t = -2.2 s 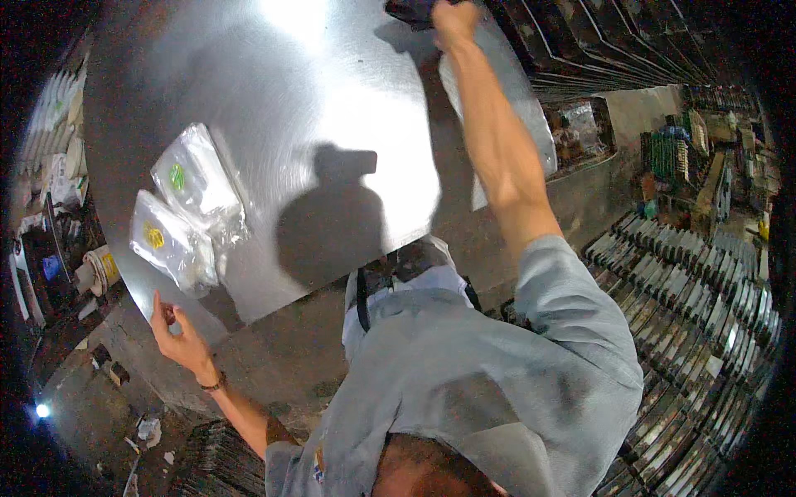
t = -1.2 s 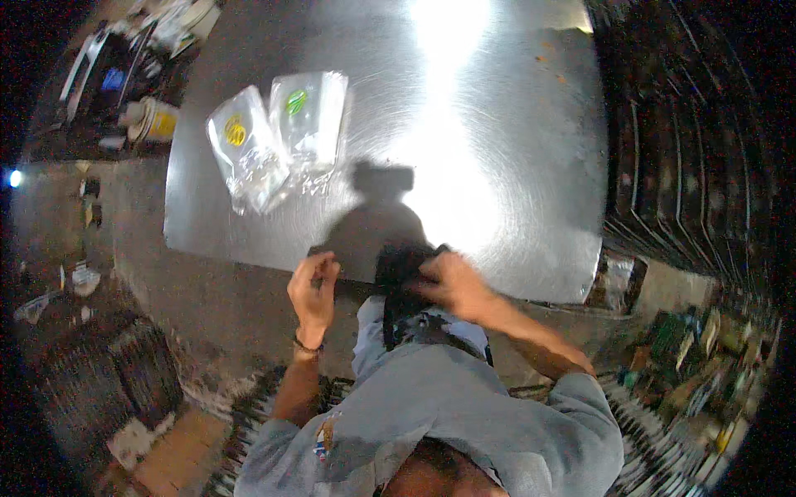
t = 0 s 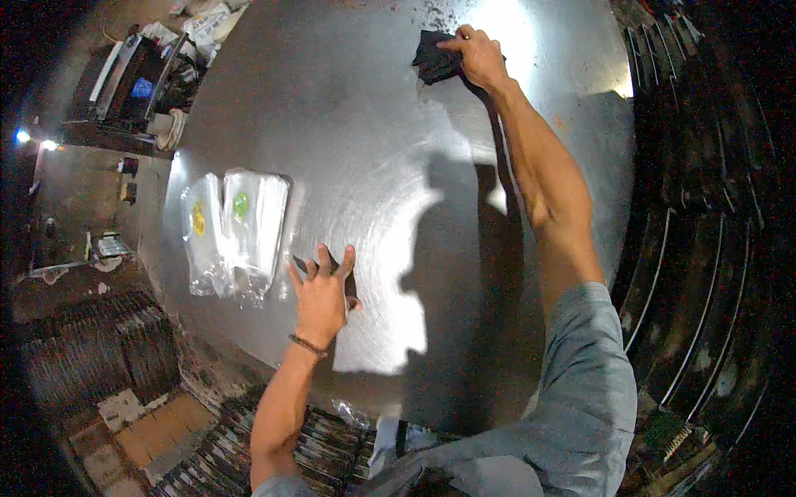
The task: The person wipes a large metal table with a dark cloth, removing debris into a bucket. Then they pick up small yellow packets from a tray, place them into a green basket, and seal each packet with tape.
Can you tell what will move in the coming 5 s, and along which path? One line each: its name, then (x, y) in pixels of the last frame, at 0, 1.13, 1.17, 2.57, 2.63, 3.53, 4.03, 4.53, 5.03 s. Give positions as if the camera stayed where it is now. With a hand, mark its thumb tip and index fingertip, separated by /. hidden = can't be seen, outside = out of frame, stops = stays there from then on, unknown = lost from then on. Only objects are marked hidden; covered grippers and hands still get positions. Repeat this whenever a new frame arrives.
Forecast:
dark cloth: (438, 57) (471, 88) (497, 127) (565, 57) (557, 45) (415, 10) outside (449, 61) (541, 427)
left hand: (351, 302)/(347, 249) (352, 315)/(344, 258) (352, 316)/(343, 258) (327, 306)/(332, 270) (328, 304)/(331, 268) (348, 320)/(345, 263) unknown
right hand: (468, 50)/(439, 40) (506, 76)/(494, 60) (528, 121)/(522, 106) (587, 71)/(587, 71) (565, 38)/(565, 36) (468, 34)/(453, 22) outside (474, 93)/(460, 77) (532, 437)/(544, 428)

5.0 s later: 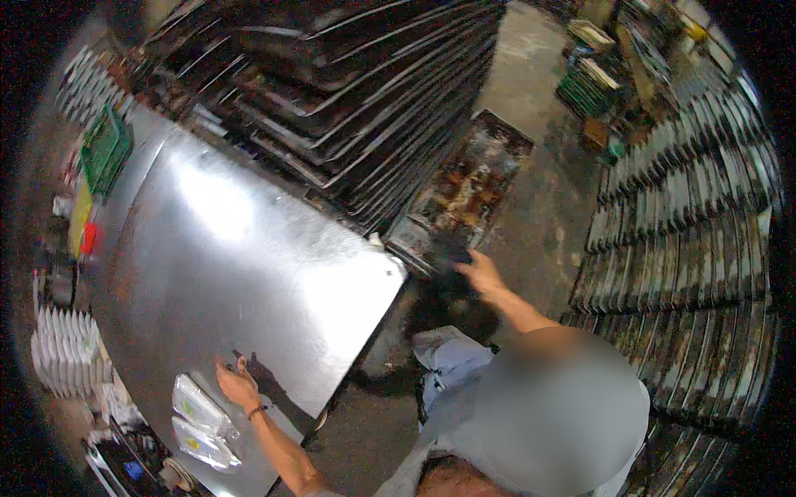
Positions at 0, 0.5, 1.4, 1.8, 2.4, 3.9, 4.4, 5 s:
dark cloth: (449, 257) (603, 287) (634, 115) (587, 45) (493, 15) (235, 27) (152, 90) (138, 123)
left hand: (239, 363)/(221, 358) (470, 243)/(458, 227) (546, 110)/(537, 106) (514, 91)/(505, 93) (447, 41)/(440, 47) (238, 48)/(236, 55) (149, 105)/(144, 110) (109, 138)/(107, 138)
right hand: (455, 269)/(456, 253) (608, 283)/(608, 283) (639, 110)/(630, 112) (592, 44)/(585, 45) (491, 10)/(491, 14) (233, 25)/(230, 26) (157, 85)/(152, 88) (136, 121)/(138, 123)

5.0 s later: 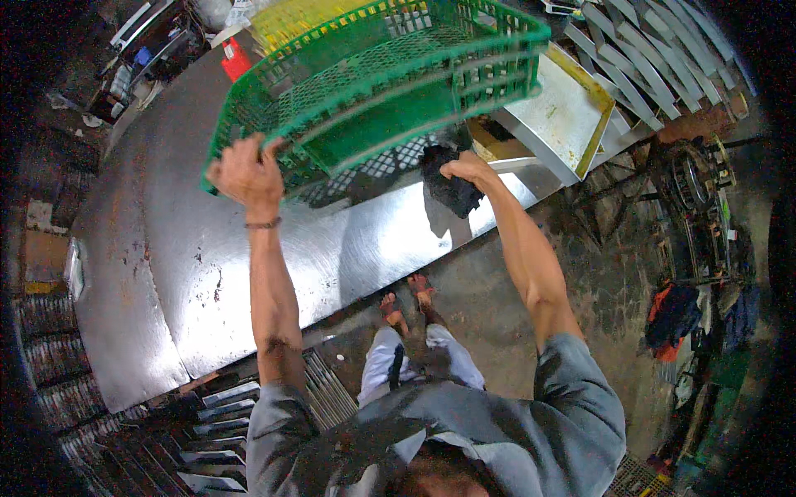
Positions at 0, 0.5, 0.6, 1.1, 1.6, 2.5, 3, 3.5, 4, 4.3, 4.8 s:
dark cloth: (449, 181) (569, 316) (560, 311) (485, 192) (421, 117) (404, 254) (225, 313) (326, 278) (182, 297) (293, 341) (142, 317)
green plastic basket: (379, 89) (476, 31) (494, 22) (502, 63) (399, 39) stops
left hand: (274, 137)/(265, 136) (378, 29)/(364, 26) (432, 26)/(418, 21) (481, 80)/(475, 56) (193, 341)/(184, 343) (351, 405)/(353, 408) (367, 409)/(365, 413) (421, 419)/(427, 424) (346, 443)/(348, 443) (365, 430)/(363, 430) (326, 440)/(324, 440)
right hand: (451, 178)/(459, 177) (566, 310)/(576, 296) (555, 307)/(566, 295) (472, 212)/(480, 193) (408, 145)/(416, 133) (410, 235)/(393, 236) (227, 301)/(220, 305) (320, 279)/(301, 272) (185, 278)/(176, 285) (296, 336)/(295, 342) (153, 306)/(138, 317)

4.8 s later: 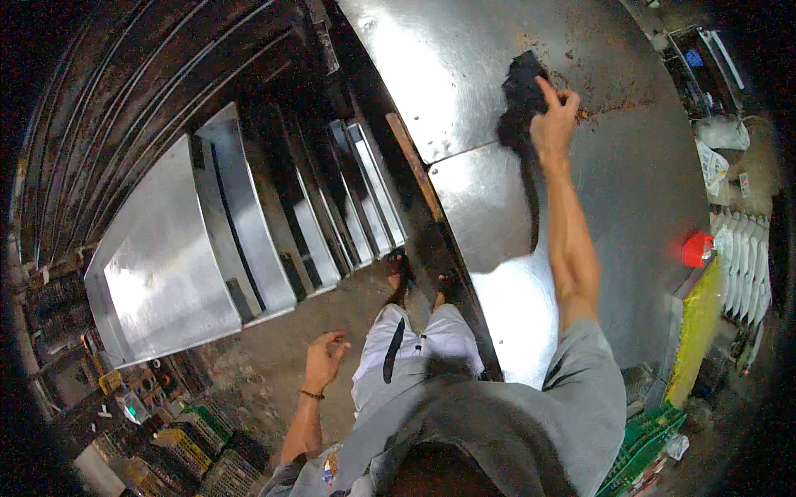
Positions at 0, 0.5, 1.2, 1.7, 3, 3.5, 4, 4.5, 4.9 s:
dark cloth: (525, 87) (515, 70) (424, 12) (554, 27) (489, 59) (542, 113) (616, 93) (589, 229) (653, 111)
left hand: (349, 344)/(344, 333) (290, 382)/(291, 350) (240, 307)/(230, 288) (257, 242)/(252, 219) (378, 96)/(363, 83) (370, 84)/(364, 79) (370, 74)/(360, 70) (377, 66)/(360, 77) (340, 75)/(328, 70)
right hand: (537, 115)/(528, 81) (511, 90)/(510, 66) (432, 28)/(430, 10) (549, 21)/(553, 21) (499, 57)/(504, 64) (559, 114)/(560, 130) (626, 111)/(623, 89) (591, 223)/(592, 215) (656, 146)/(667, 124)

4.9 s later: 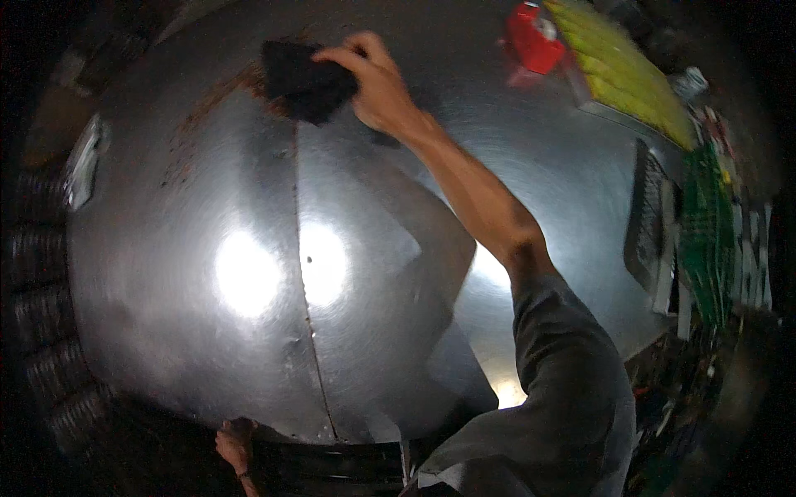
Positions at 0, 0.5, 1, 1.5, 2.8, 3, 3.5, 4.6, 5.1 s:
dark cloth: (306, 82) (610, 166) (367, 25) (517, 133) (521, 61) (422, 19) (406, 17) (437, 272) (673, 341)
left hand: (234, 424)/(227, 427) (241, 426)/(232, 429) (237, 425)/(226, 433) (241, 426)/(227, 430) (246, 432)/(231, 430) (232, 435)/(229, 437) (246, 436)/(237, 440) (268, 348)/(241, 347) (643, 331)/(609, 286)
right hand: (367, 88)/(332, 63) (595, 163)/(605, 162) (389, 26)/(397, 13) (511, 134)/(515, 127) (434, 36)/(446, 23) (397, 29)/(406, 23) (381, 30)/(389, 27) (456, 289)/(466, 258) (673, 350)/(677, 342)

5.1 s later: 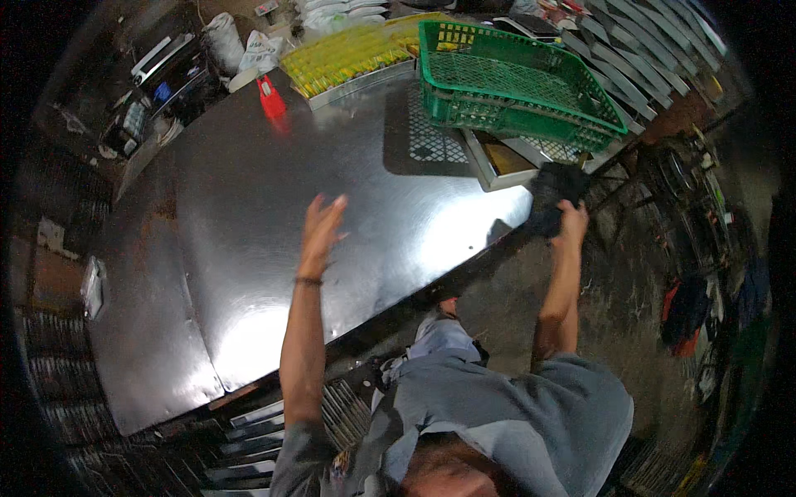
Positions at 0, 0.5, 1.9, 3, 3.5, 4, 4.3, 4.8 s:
dark cloth: (556, 196) (599, 178) (603, 210) outside outside outside outside outside
green plastic basket: (516, 87) (510, 87) (585, 54) hidden hidden hidden hidden hidden
left hand: (342, 202)/(323, 198) (534, 95)/(516, 119) (601, 253)/(559, 266) (664, 416)/(664, 408) (644, 470)/(644, 463) unknown
right hand: (559, 203)/(573, 195) (615, 179)/(626, 183) (612, 204)/(574, 215) outside outside outside outside outside

